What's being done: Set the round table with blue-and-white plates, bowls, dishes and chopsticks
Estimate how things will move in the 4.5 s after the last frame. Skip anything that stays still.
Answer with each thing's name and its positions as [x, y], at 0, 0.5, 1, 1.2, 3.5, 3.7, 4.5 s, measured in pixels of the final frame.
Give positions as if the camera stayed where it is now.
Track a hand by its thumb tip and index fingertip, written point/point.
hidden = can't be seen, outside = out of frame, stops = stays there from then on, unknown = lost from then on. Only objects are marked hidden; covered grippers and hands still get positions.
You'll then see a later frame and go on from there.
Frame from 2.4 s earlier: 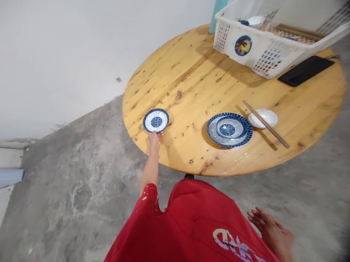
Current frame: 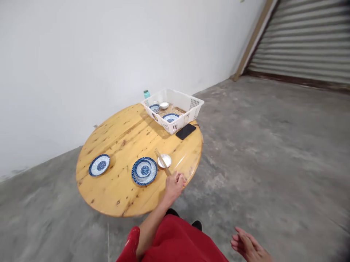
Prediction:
blue-and-white shallow bowl: [155, 108] [155, 108] [155, 108] [155, 108] [195, 169] [202, 209] outside
left hand: [183, 175]/[185, 179] [191, 155]/[193, 156] [181, 123]/[183, 123] [171, 115]/[173, 116] [196, 176]/[188, 173] [204, 223]/[194, 214] outside
right hand: [238, 229]/[236, 229] [227, 170]/[227, 173] [214, 123]/[216, 126] [202, 106]/[202, 109] [195, 163]/[196, 162] [201, 199]/[200, 196] [117, 250]/[126, 252]

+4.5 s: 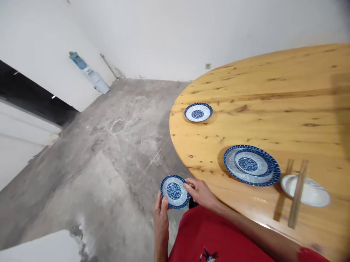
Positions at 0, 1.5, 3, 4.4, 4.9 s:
blue-and-white shallow bowl: [176, 191] [176, 115] [201, 109] [199, 105] [199, 105]
left hand: [165, 195]/[166, 190] [172, 112]/[174, 116] [198, 105]/[197, 108] [198, 92]/[198, 96] [196, 94]/[199, 97]
right hand: [183, 184]/[185, 191] [180, 117]/[179, 123] [202, 117]/[200, 116] [202, 113]/[199, 117] [174, 122]/[174, 128]

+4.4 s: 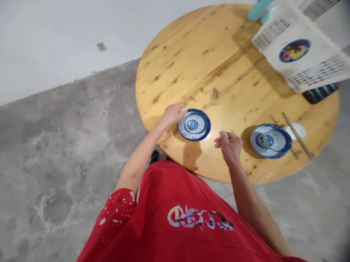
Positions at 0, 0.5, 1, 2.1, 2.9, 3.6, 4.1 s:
left hand: [186, 110]/[184, 112] [189, 115]/[191, 115] [239, 178]/[239, 176] outside outside outside outside
right hand: [221, 133]/[217, 138] [205, 169]/[199, 171] [242, 194]/[229, 187] outside outside unknown

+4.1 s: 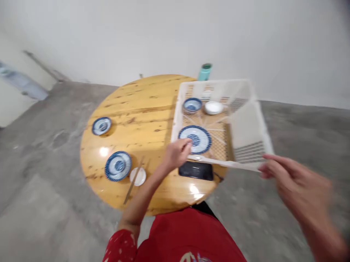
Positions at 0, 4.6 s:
small white dish: [214, 107] [207, 203]
left hand: [191, 146]/[195, 143] [195, 209]/[194, 216]

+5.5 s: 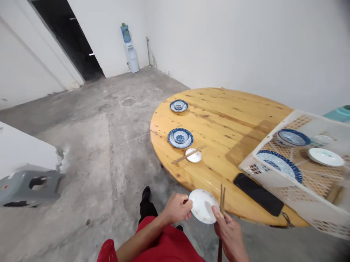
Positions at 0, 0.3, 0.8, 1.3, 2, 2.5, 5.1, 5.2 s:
small white dish: [204, 206] [152, 166] [138, 131] [157, 115] [176, 115] [179, 114] stops
pair of wooden chopsticks: [221, 218] [175, 175] [148, 147] [159, 128] [164, 122] [166, 116] [176, 113] [176, 114]
left hand: [191, 203]/[188, 211] [146, 167]/[144, 173] [136, 133]/[134, 138] [153, 117]/[151, 120] [173, 116]/[171, 117] [177, 115]/[174, 116] [167, 117]/[164, 115] [167, 117]/[164, 115]
right hand: [212, 205]/[217, 222] [174, 164]/[173, 168] [142, 144]/[144, 151] [156, 124]/[154, 131] [163, 118]/[160, 124] [165, 114]/[163, 117] [173, 112]/[172, 113] [173, 112]/[173, 113]

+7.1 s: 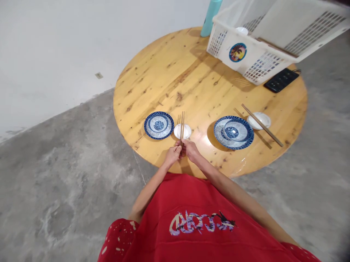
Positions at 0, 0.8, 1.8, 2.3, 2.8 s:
left hand: [181, 146]/[182, 154] [180, 143]/[179, 137] [181, 137]/[179, 134] [181, 141]/[182, 135] [219, 162]/[221, 157]
right hand: [181, 140]/[178, 143] [185, 142]/[185, 143] [186, 142]/[184, 135] [193, 159]/[190, 154] [229, 170]/[217, 167]

